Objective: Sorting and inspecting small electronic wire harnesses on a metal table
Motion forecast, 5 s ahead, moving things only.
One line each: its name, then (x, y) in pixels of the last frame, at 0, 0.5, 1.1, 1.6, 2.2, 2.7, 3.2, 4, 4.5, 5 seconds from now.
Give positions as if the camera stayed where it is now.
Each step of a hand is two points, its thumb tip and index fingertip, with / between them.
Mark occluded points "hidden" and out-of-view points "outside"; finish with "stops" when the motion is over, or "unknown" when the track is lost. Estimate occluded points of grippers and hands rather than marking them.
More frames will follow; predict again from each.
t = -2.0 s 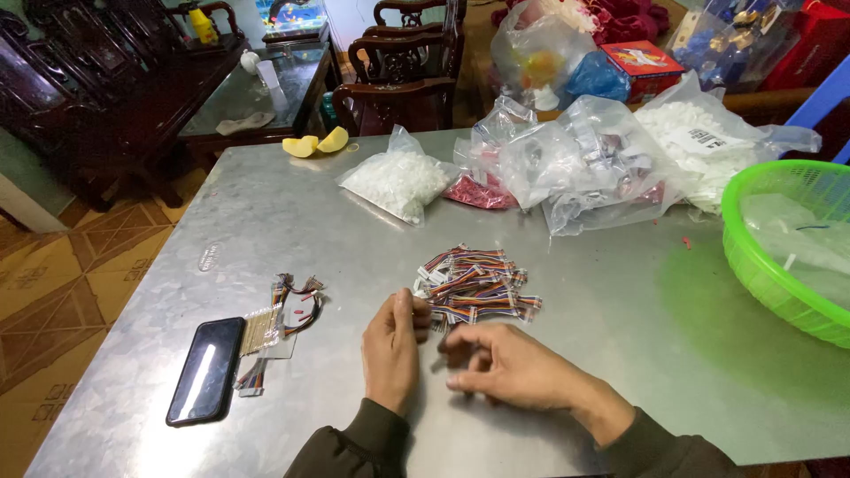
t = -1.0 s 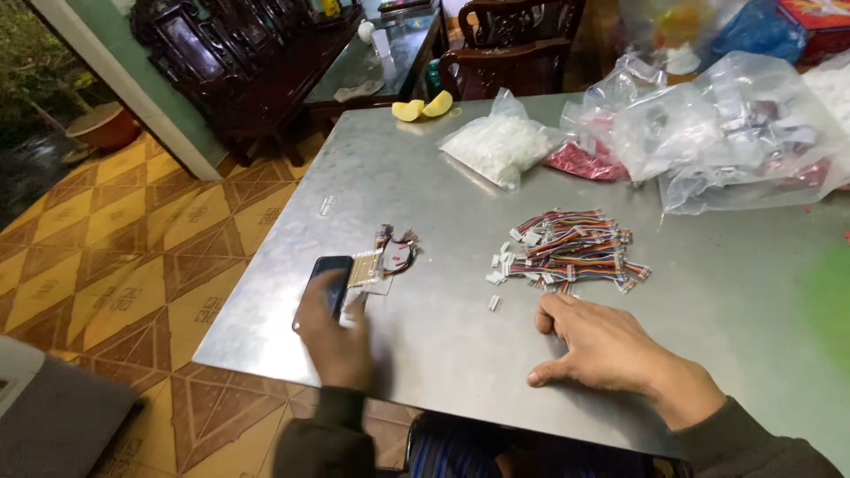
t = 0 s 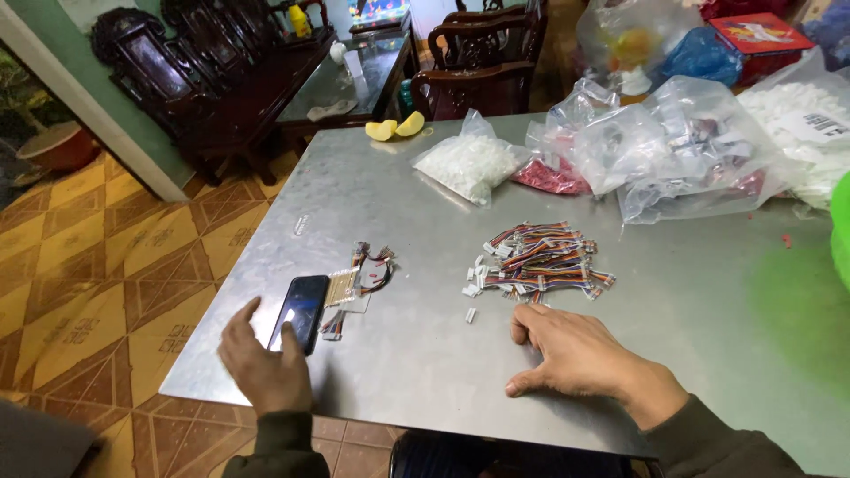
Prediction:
multicolored wire harness: hidden hidden hidden hidden (568, 296) (541, 299) (527, 316) (532, 325) (561, 293) (536, 285)
left hand: (286, 325)/(258, 301) (489, 312)/(479, 267) (490, 296)/(483, 291) (494, 300)/(498, 295) (481, 287)/(484, 289) (533, 309)/(525, 295) (513, 302)/(520, 301) (490, 290)/(498, 287) (545, 323)/(532, 298) (530, 313)/(533, 319)
right hand: (511, 393)/(526, 347) (512, 395)/(524, 344) (514, 382)/(517, 342) (554, 304)/(558, 299) (568, 300)/(570, 296) (532, 305)/(543, 308) (529, 329)/(537, 336) (539, 340)/(547, 352) (547, 290)/(550, 287) (529, 296)/(537, 292)

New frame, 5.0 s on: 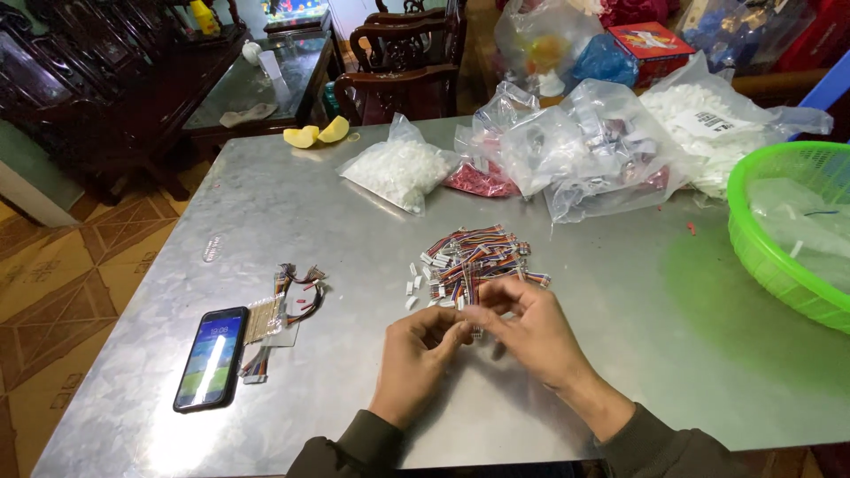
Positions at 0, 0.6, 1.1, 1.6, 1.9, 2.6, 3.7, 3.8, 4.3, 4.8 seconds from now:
multicolored wire harness: (471, 296) (493, 294) (502, 291) (491, 289) (491, 293) (492, 286) (485, 306) (485, 305) (479, 302) (484, 299)
small white connector housing: hidden hidden hidden (464, 308) (463, 308) (439, 287) (456, 300) stops
left hand: (468, 325)/(472, 332) (474, 333)/(479, 331) (488, 335)/(475, 330) (469, 314)/(461, 313) (465, 314)/(460, 299) (439, 289)/(443, 274) (453, 302)/(459, 288) (453, 302)/(461, 289) (449, 302)/(457, 293) (458, 302)/(460, 299)
right hand: (466, 309)/(474, 302) (475, 298)/(475, 305) (482, 293)/(494, 298) (484, 300)/(491, 302) (479, 305)/(486, 308) (473, 295)/(476, 290) (466, 315)/(471, 313) (465, 317)/(471, 313) (465, 314)/(468, 315) (470, 308)/(473, 301)

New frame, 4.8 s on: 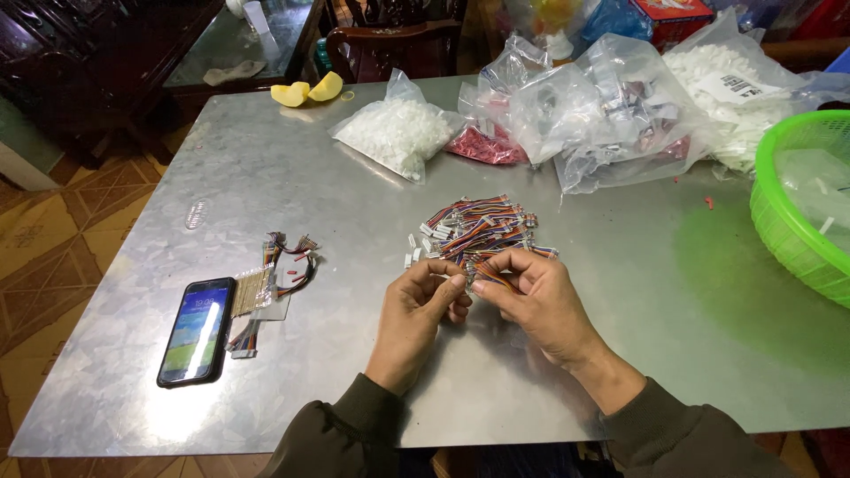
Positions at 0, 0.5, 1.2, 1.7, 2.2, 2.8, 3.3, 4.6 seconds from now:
right hand: (475, 283)/(478, 276) (475, 287)/(483, 284) (466, 302)/(474, 295) (471, 284)/(474, 283) (476, 289)/(484, 285) stops

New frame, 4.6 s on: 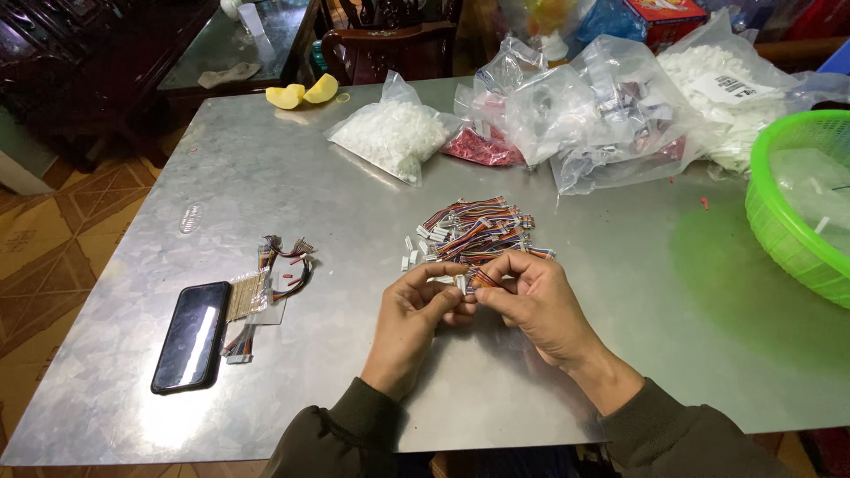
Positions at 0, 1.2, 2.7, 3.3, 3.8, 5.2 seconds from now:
left hand: (459, 290)/(463, 268) (462, 284)/(464, 276) (460, 285)/(466, 276) (459, 286)/(465, 273) (464, 281)/(466, 286) (465, 282)/(466, 286)

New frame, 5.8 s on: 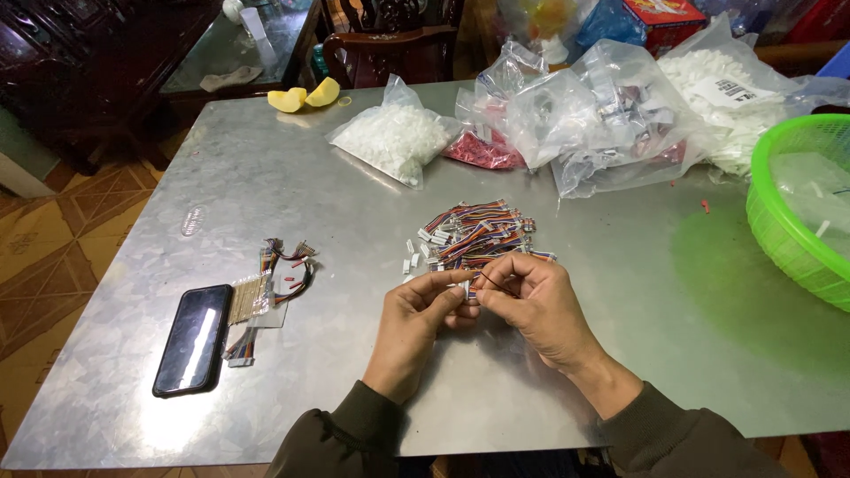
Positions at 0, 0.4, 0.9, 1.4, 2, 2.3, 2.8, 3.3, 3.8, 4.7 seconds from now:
multicolored wire harness: (486, 283) (484, 285) (480, 295) (477, 297) (607, 252) (613, 275) stops
multicolored wire harness: hidden hidden hidden hidden (516, 261) (505, 263) (496, 263) (475, 260) (476, 266) (496, 269)
small white connector housing: (465, 288) (466, 291) (466, 292) (466, 293) (570, 252) stops
left hand: (462, 289)/(472, 278) (462, 290)/(474, 280) (465, 292)/(475, 280) (465, 291)/(476, 280) (421, 302)/(420, 253) (426, 300)/(426, 264) (435, 300)/(435, 278) (466, 296)/(463, 303) (464, 292)/(470, 305) (457, 307)/(448, 296)
right hand: (478, 292)/(489, 295) (474, 292)/(483, 291) (483, 290)/(492, 298) (479, 292)/(488, 299) (578, 253)/(587, 254) (520, 270)/(519, 265) (508, 266)/(511, 276) (469, 283)/(472, 286) (473, 277)/(473, 261) (491, 270)/(486, 264)

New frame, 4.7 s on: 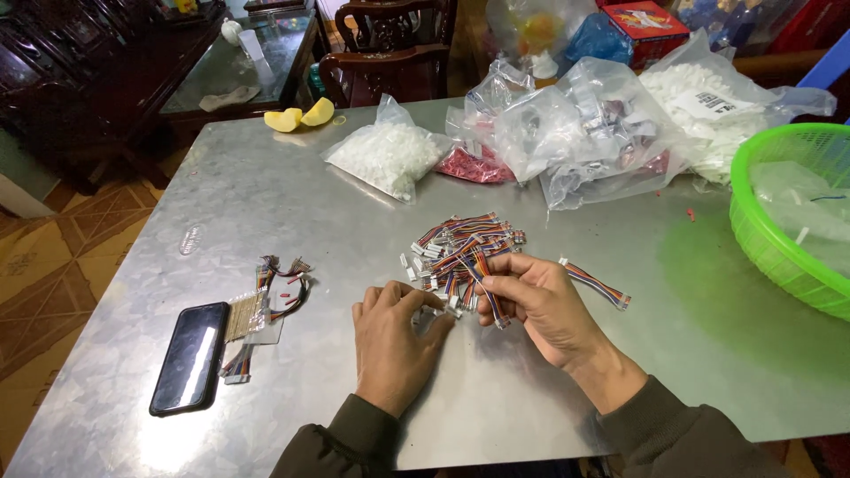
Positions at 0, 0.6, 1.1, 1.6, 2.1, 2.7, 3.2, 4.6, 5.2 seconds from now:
multicolored wire harness: (486, 281) (483, 278) (465, 292) (481, 292) (481, 292) (473, 303) (471, 295) (476, 297) (484, 291)
left hand: (449, 319)/(441, 309) (445, 304)/(437, 309) (438, 292)/(445, 289) (453, 299)/(458, 303) (437, 293)/(441, 285) (445, 298)/(450, 292) (450, 295)/(452, 296) (450, 296)/(452, 297) (457, 305)/(455, 284)
right hand: (481, 283)/(476, 277) (482, 286)/(477, 279) (467, 300)/(461, 291) (463, 300)/(469, 299) (459, 300)/(454, 297) (458, 314)/(456, 316) (458, 306)/(462, 308) (459, 308)/(465, 309) (463, 305)/(470, 305)

